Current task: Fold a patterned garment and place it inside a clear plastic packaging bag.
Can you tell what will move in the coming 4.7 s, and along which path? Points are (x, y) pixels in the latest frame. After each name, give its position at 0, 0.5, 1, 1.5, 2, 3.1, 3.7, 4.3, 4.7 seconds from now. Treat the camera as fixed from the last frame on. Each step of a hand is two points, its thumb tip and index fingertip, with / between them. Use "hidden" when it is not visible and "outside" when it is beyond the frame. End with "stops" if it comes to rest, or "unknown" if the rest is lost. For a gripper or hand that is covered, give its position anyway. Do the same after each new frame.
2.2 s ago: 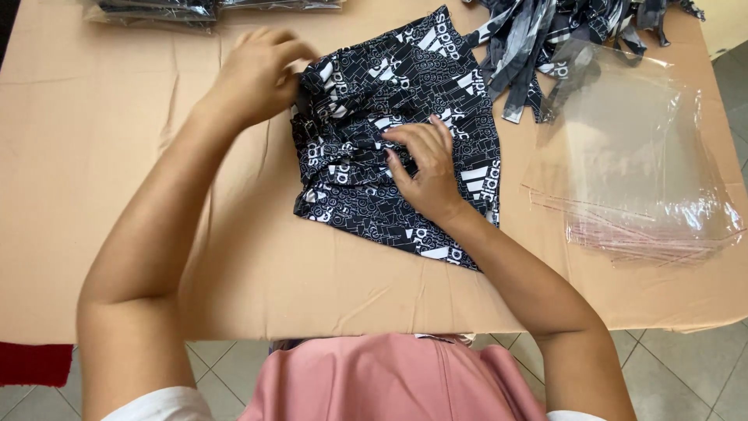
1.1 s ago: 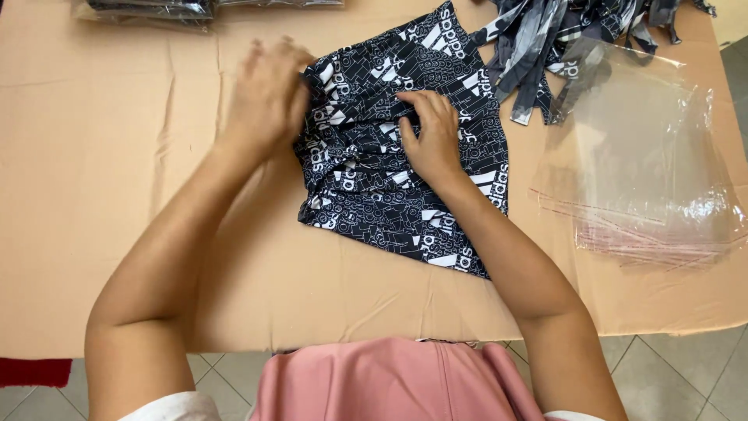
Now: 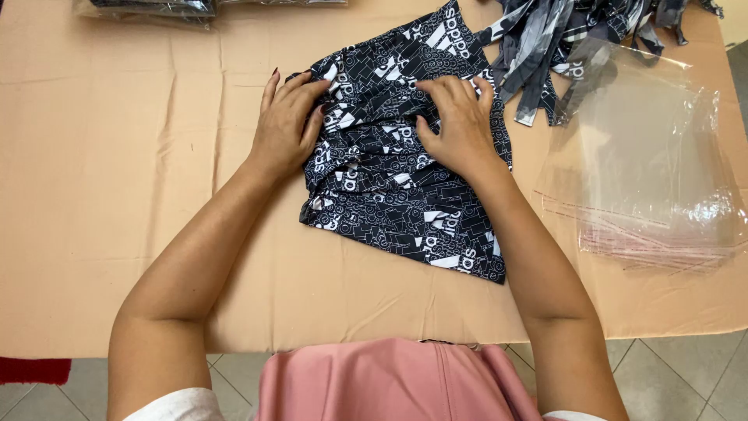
black and white patterned garment: (403, 143) (404, 141) (403, 143) (402, 145) (403, 147) (407, 124) (408, 115) (407, 112) (406, 109)
left hand: (323, 109)/(329, 86) (337, 127)/(346, 98) (354, 160)/(368, 123) (357, 181)/(367, 139) (346, 238)/(357, 202) (342, 175)/(352, 160) (342, 143)/(352, 120) (345, 151)/(357, 129) (346, 149)/(356, 127)
right hand: (416, 118)/(416, 84) (376, 148)/(385, 104) (377, 150)/(384, 105) (377, 149)/(385, 104) (378, 160)/(383, 106) (507, 164)/(504, 148) (474, 120)/(478, 95) (409, 157)/(413, 116) (449, 147)/(454, 107)

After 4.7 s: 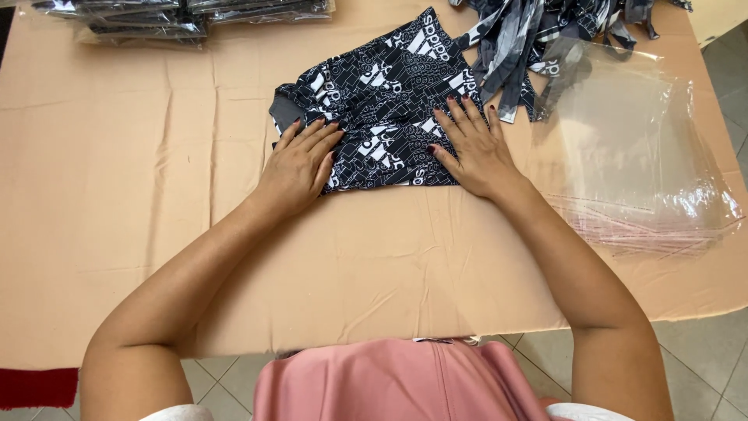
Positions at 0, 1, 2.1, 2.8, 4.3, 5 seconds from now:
black and white patterned garment: (389, 116) (387, 129) (390, 138) stops
left hand: (334, 156)/(343, 135) (304, 108)/(300, 94) (335, 156)/(327, 121) (358, 149)/(354, 116) (357, 151)/(357, 123) (385, 153)/(386, 127)
right hand: (433, 149)/(436, 112) (399, 72)/(358, 40) (455, 134)/(455, 133) (373, 130)/(378, 100) (460, 120)/(483, 120) (465, 126)/(482, 103)

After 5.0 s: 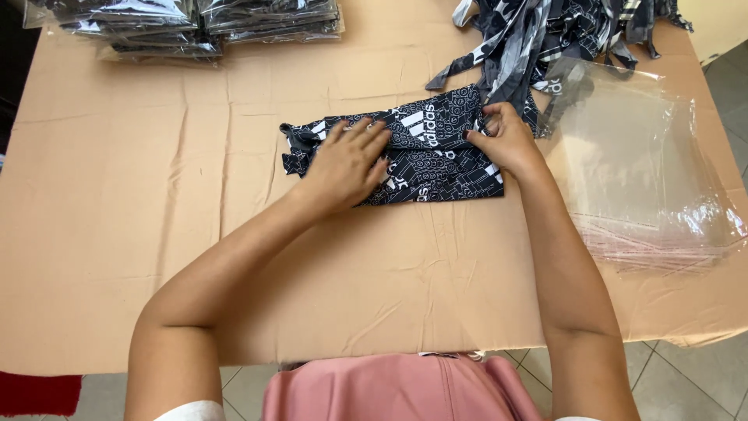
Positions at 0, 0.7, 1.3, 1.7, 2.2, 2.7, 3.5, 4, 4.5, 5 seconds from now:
black and white patterned garment: (397, 152) (394, 145) (342, 136) (330, 151) (337, 152) (339, 154) (340, 151) (341, 137) (373, 109) (381, 150)
left hand: (388, 163)/(390, 137) (396, 177)/(399, 152) (262, 84)/(307, 72) (259, 67)/(263, 39) (352, 142)/(337, 112) (353, 143)/(338, 111) (378, 207)/(380, 150) (361, 180)/(371, 144) (331, 93)/(336, 97) (355, 146)/(331, 118)
right hand: (468, 137)/(484, 114) (441, 109)/(452, 66) (301, 140)/(296, 98) (330, 136)/(322, 111) (355, 150)/(350, 112) (352, 153)/(351, 118) (435, 108)/(415, 93) (435, 111)/(413, 99) (441, 104)/(424, 84) (427, 115)/(430, 96)

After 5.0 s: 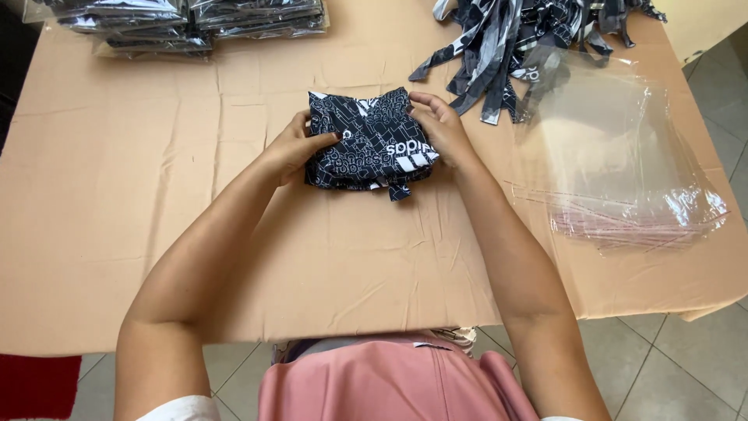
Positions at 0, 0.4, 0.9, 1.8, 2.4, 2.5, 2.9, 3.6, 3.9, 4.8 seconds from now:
black and white patterned garment: (369, 140) (362, 144) (359, 142) (368, 135) (368, 135) (368, 135) (368, 135) (368, 135) (368, 135) (436, 120)
clear plastic packaging bag: (575, 132) (575, 132) (575, 132) (575, 132) (572, 125) (560, 115) (370, 106) (347, 114) (347, 120) (339, 114)
left hand: (345, 137)/(323, 113) (361, 121)/(359, 88) (365, 138)/(361, 111) (363, 138)/(362, 110) (361, 138)/(362, 108) (359, 135)/(363, 107) (298, 103)/(336, 82) (307, 101)/(320, 79) (305, 100)/(318, 82) (303, 98)/(313, 80)
right hand: (415, 109)/(417, 91) (371, 110)/(372, 72) (367, 129)/(367, 109) (511, 123)/(549, 87) (536, 97)/(541, 104) (518, 88)/(521, 91) (350, 98)/(341, 93) (424, 112)/(427, 120) (400, 119)/(421, 126) (453, 115)/(465, 78)

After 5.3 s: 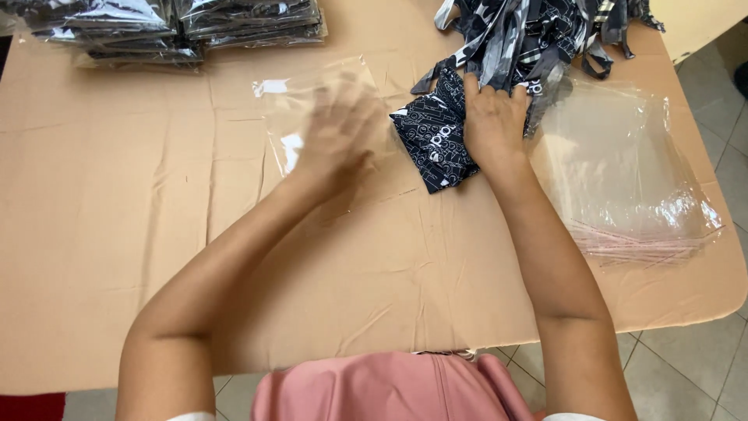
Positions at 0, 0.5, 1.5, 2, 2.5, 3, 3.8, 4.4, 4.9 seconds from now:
black and white patterned garment: (444, 131) (440, 131) (399, 139) (404, 141) (389, 151) (415, 124) (388, 174) (392, 165) (381, 166)
clear plastic packaging bag: (325, 138) (328, 142) (347, 141) (334, 137) (351, 150) (345, 141) (347, 128) (356, 117) (360, 132)
left hand: (376, 147)/(379, 104) (421, 146)/(431, 134) (376, 195)/(383, 181) (338, 187)/(342, 180) (351, 201)/(361, 193) (326, 177)/(331, 166) (328, 132)/(328, 103) (342, 141)/(356, 115) (375, 182)/(387, 143)
right hand: (481, 112)/(471, 78) (427, 159)/(441, 117) (407, 155)/(412, 119) (410, 156)/(418, 123) (401, 172)/(399, 140) (422, 142)/(434, 111) (408, 191)/(402, 161) (406, 192)/(406, 154) (391, 191)/(400, 155)

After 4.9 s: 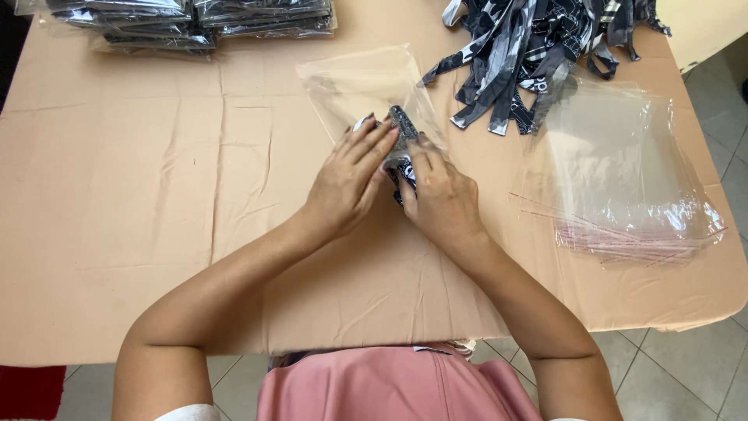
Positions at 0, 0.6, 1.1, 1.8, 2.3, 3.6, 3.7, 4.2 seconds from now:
black and white patterned garment: (389, 150) (374, 154) (379, 164) (372, 150) (366, 134) (360, 118) stops
clear plastic packaging bag: (370, 115) (365, 120) (362, 131) (356, 135) (360, 134) (360, 130) stops
left hand: (383, 164)/(396, 127) (372, 181)/(380, 143) (370, 196)/(384, 160) (371, 199)/(388, 170) stops
right hand: (398, 176)/(408, 141) (372, 176)/(388, 127) (373, 231)/(377, 187) (374, 206)/(366, 182) (370, 218)/(371, 181) (363, 190)/(357, 152) (359, 186)/(352, 147) (364, 191)/(342, 153)

